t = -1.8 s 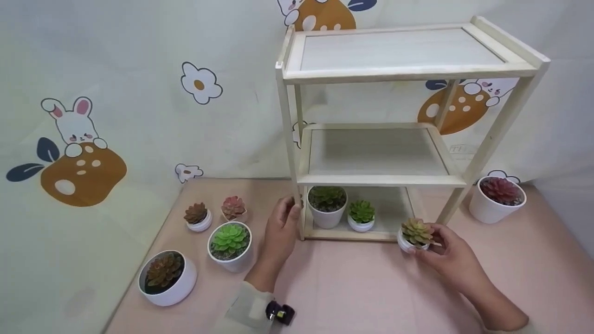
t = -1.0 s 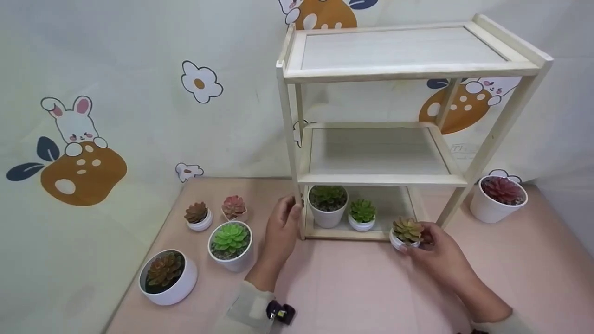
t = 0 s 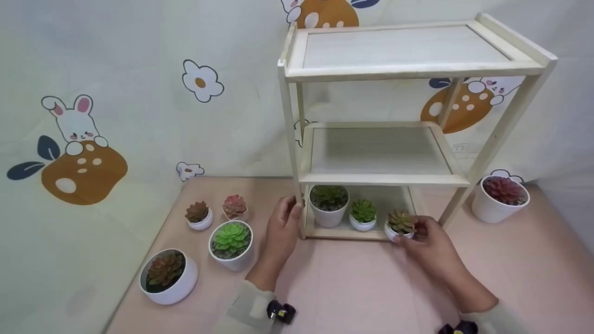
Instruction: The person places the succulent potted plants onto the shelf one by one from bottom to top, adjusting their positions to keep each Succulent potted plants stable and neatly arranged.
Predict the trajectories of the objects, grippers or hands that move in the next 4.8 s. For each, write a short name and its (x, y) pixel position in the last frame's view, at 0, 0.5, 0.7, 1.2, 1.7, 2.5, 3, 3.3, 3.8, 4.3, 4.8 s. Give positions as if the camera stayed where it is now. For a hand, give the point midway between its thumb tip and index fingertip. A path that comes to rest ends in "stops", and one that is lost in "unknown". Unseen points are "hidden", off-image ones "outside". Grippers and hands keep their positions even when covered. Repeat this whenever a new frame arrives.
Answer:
small olive-brown succulent in white pot: (401, 226) (398, 220) stops
right hand: (399, 232) (397, 225) (396, 223) (400, 225) (403, 224) (426, 214) (479, 193) (499, 184) (523, 183) (515, 194) (501, 198)

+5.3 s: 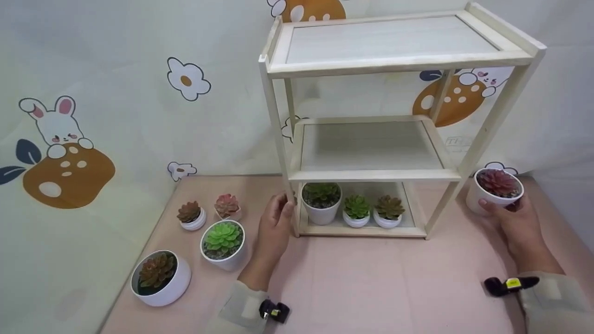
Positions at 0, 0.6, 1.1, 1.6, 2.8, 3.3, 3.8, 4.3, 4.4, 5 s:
right hand: (489, 191) (489, 192) (490, 193) (492, 192) (492, 188) (491, 188) (493, 185) (500, 189) (501, 190) (492, 196)

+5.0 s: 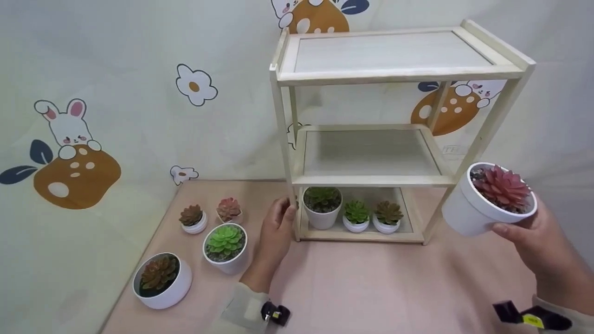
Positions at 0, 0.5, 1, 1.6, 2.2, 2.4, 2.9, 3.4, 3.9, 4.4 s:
dark red succulent in tall white pot: (490, 199) (457, 199) (403, 179) (362, 169) (336, 167) (332, 165) (330, 159) (329, 154) (329, 151) (327, 147)
right hand: (487, 202) (455, 204) (400, 184) (359, 172) (335, 173) (332, 172) (330, 165) (330, 158) (332, 155) (335, 155)

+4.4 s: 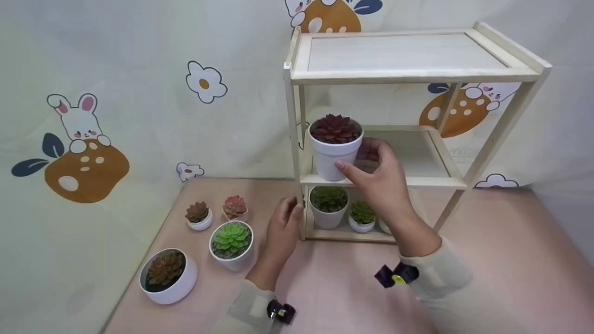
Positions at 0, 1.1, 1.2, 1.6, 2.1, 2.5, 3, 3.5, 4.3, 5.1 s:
left hand: (297, 204) (298, 204) (297, 204) (298, 204) (298, 203) (297, 203) (298, 203) (298, 203) (298, 203) (249, 222)
right hand: (344, 155) (344, 164) (344, 164) (345, 166) (375, 176) (423, 190) (457, 209) (447, 213) (442, 216) (442, 216)

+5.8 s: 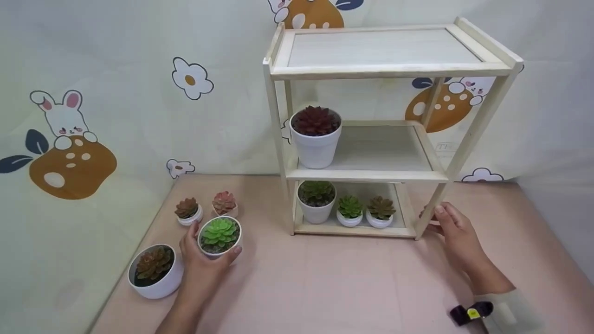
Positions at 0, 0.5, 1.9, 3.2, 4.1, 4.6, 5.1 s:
bright green succulent in tall white pot: (220, 240) (220, 239) (226, 240) (261, 223) (307, 201) (332, 186) (350, 178)
left hand: (213, 237) (216, 244) (223, 245) (258, 225) (303, 205) (330, 194) (347, 187)

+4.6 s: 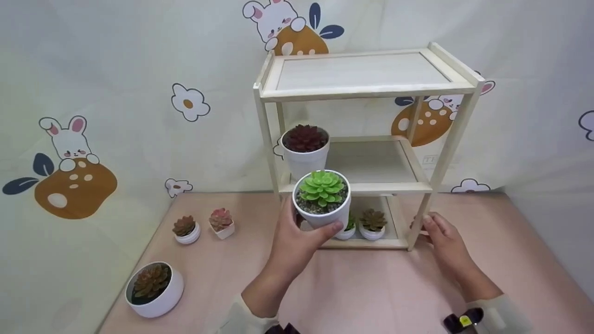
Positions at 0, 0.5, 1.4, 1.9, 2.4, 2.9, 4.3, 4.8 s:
bright green succulent in tall white pot: (322, 199) (338, 191) (352, 178) (353, 172) (352, 167) (353, 163) (356, 153) (356, 151)
left hand: (321, 206) (336, 199) (347, 186) (344, 180) stops

